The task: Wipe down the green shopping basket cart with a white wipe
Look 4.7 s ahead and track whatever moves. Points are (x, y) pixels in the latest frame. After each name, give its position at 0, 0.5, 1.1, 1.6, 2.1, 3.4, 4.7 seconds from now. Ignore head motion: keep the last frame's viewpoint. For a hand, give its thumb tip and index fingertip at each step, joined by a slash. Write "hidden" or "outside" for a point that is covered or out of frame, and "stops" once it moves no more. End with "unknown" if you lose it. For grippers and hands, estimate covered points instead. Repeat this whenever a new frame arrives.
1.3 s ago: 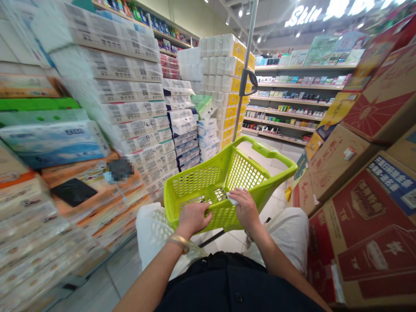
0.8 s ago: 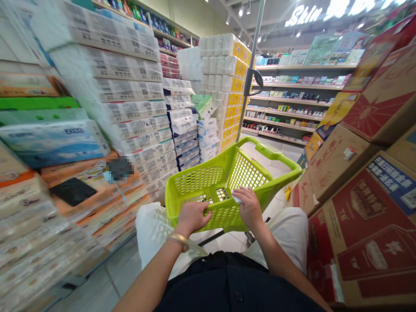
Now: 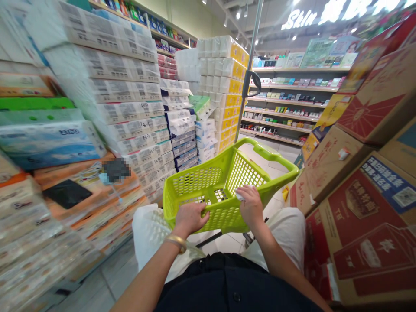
white wipe: (240, 195) (238, 197) (230, 201) (236, 200) (239, 196) (250, 193) (238, 199)
right hand: (244, 200)/(233, 193) (244, 200)/(232, 193) (236, 205)/(223, 198) (242, 202)/(230, 196) (246, 199)/(234, 194) (253, 197)/(242, 189) (245, 204)/(233, 197)

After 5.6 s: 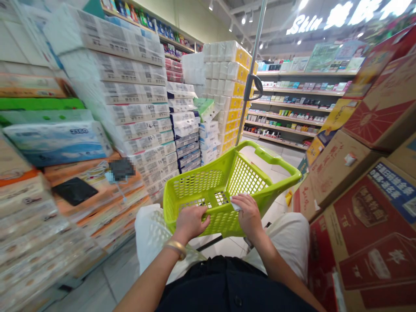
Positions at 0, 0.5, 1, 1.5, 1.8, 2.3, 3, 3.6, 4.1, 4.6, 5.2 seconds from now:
white wipe: (236, 205) (232, 207) (244, 201) (247, 200) (276, 192) (275, 190) (273, 191) (252, 197) (250, 198) (251, 199) (258, 194)
left hand: (208, 216)/(204, 217) (208, 216)/(204, 217) (204, 210)/(196, 213) (221, 205)/(221, 198) (237, 219)/(239, 199) (229, 210)/(232, 196) (224, 207)/(227, 193) (221, 208)/(224, 195) stops
right hand: (243, 209)/(230, 202) (241, 211)/(228, 204) (250, 205)/(238, 198) (253, 204)/(241, 198) (280, 196)/(269, 188) (280, 195)/(268, 187) (276, 196)/(265, 188) (261, 200)/(248, 193) (258, 201)/(245, 195) (260, 201)/(247, 195) (265, 198)/(252, 191)

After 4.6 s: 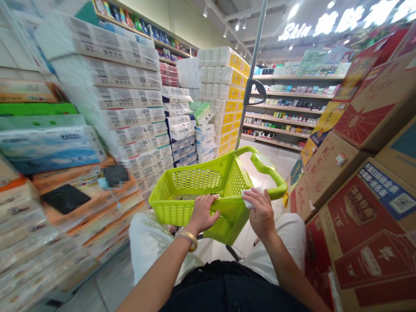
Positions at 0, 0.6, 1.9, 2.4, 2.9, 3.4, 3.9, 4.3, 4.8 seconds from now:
green shopping basket cart: (215, 193) (216, 193) (216, 193) (217, 193) (217, 193) (218, 193) (221, 195) (228, 194) (226, 186)
white wipe: (248, 201) (254, 197) (252, 199) (291, 190) (284, 194) (273, 201) (280, 201) (288, 204) (263, 203)
left hand: (218, 211)/(219, 200) (218, 211)/(219, 200) (218, 211)/(219, 200) (218, 207)/(218, 202) (219, 204)/(217, 201) (212, 194)/(209, 200) (219, 197)/(214, 201) (223, 194)/(219, 200) (249, 205)/(248, 188)
right hand: (256, 203)/(244, 197) (261, 200)/(248, 194) (259, 201)/(247, 195) (292, 192)/(284, 186) (285, 194)/(279, 189) (272, 199)/(265, 198) (282, 200)/(274, 201) (290, 201)/(280, 202) (263, 202)/(256, 202)

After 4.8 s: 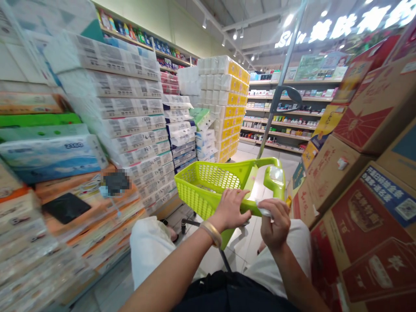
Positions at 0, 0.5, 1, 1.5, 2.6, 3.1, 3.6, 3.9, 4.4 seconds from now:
green shopping basket cart: (226, 192) (221, 190) (218, 191) (211, 191) stops
white wipe: (265, 211) (241, 214) (240, 211) (251, 203) (253, 205) (243, 213) (241, 218) (258, 202) (255, 205)
left hand: (250, 212)/(249, 194) (235, 210)/(235, 199) (236, 213)/(235, 207) (233, 213)/(233, 206) (231, 215)/(230, 206) stops
right hand: (265, 209)/(257, 209) (245, 214)/(235, 210) (246, 213)/(234, 210) (253, 206)/(243, 203) (255, 207)/(247, 200) (249, 214)/(239, 210) (245, 217)/(236, 216) (259, 205)/(251, 201) (256, 207)/(248, 203)

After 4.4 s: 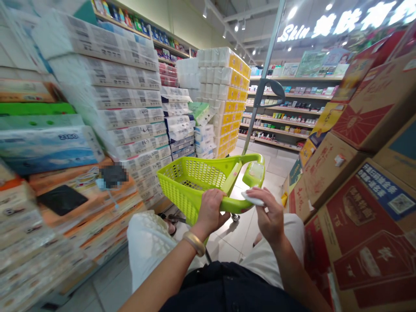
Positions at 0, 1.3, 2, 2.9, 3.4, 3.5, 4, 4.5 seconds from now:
green shopping basket cart: (207, 185) (209, 186) (212, 186) (211, 183) (214, 184) (215, 184) (218, 185) (221, 186)
white wipe: (253, 198) (254, 200) (257, 191) (246, 183) (246, 180) (236, 184) (228, 185) (231, 183)
left hand: (227, 209)/(227, 201) (226, 214)/(225, 204) (205, 228)/(205, 186) (225, 206)/(216, 196) (222, 213)/(216, 203) (220, 213)/(217, 204) (221, 213)/(216, 205) (221, 215)/(216, 208)
right hand: (254, 201)/(246, 197) (257, 200)/(249, 196) (259, 195)/(251, 188) (248, 188)/(238, 181) (249, 185)/(238, 178) (242, 190)/(229, 183) (234, 186)/(223, 185) (237, 185)/(227, 186)

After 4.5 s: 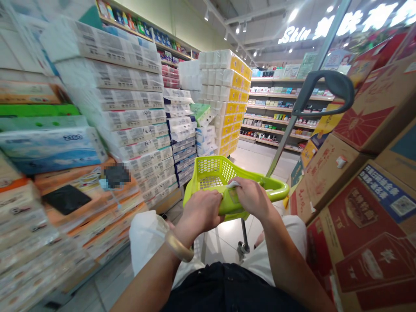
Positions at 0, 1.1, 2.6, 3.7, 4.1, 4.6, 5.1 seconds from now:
white wipe: (233, 184) (258, 199) (260, 190) (236, 199) (234, 199) (230, 200) (229, 201)
right hand: (239, 186)/(228, 187) (261, 204)/(252, 196) (261, 194)/(252, 187) (231, 206)/(229, 199) (233, 201)/(227, 190) (230, 199)/(222, 191) (229, 201)/(220, 194)

